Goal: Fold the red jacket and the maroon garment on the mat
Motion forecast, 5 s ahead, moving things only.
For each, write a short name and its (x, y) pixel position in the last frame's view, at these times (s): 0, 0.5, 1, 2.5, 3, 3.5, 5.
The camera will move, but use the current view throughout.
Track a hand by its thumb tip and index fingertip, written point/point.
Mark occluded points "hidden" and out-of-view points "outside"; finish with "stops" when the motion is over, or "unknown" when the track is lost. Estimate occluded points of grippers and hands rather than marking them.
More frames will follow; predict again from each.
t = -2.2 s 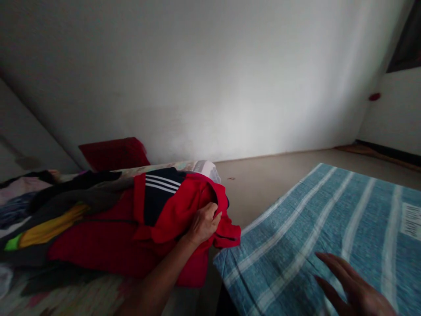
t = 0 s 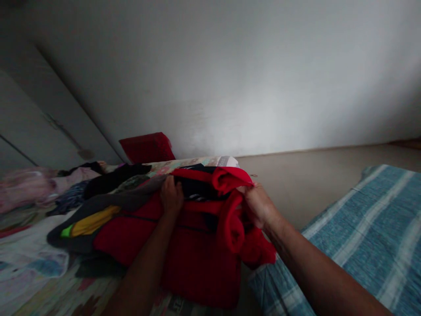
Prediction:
red jacket with navy striped sleeves: (222, 204) hidden hidden outside hidden hidden outside
left hand: (178, 183)/(176, 177) (171, 181)/(167, 178) (236, 181)/(237, 177) unknown

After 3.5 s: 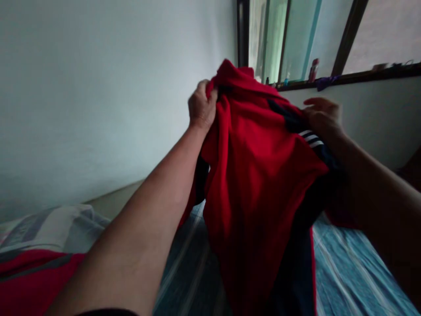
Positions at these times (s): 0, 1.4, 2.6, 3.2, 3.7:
red jacket with navy striped sleeves: (260, 180) (247, 219) (253, 229) stops
left hand: (216, 93)/(211, 94) (195, 220)/(194, 215) (199, 258)/(199, 251) (203, 266)/(200, 258) (241, 308)/(239, 310)
right hand: (304, 114)/(301, 110) (344, 206)/(336, 199) (320, 304)/(306, 291) (272, 308)/(261, 310) (268, 302)/(266, 315)

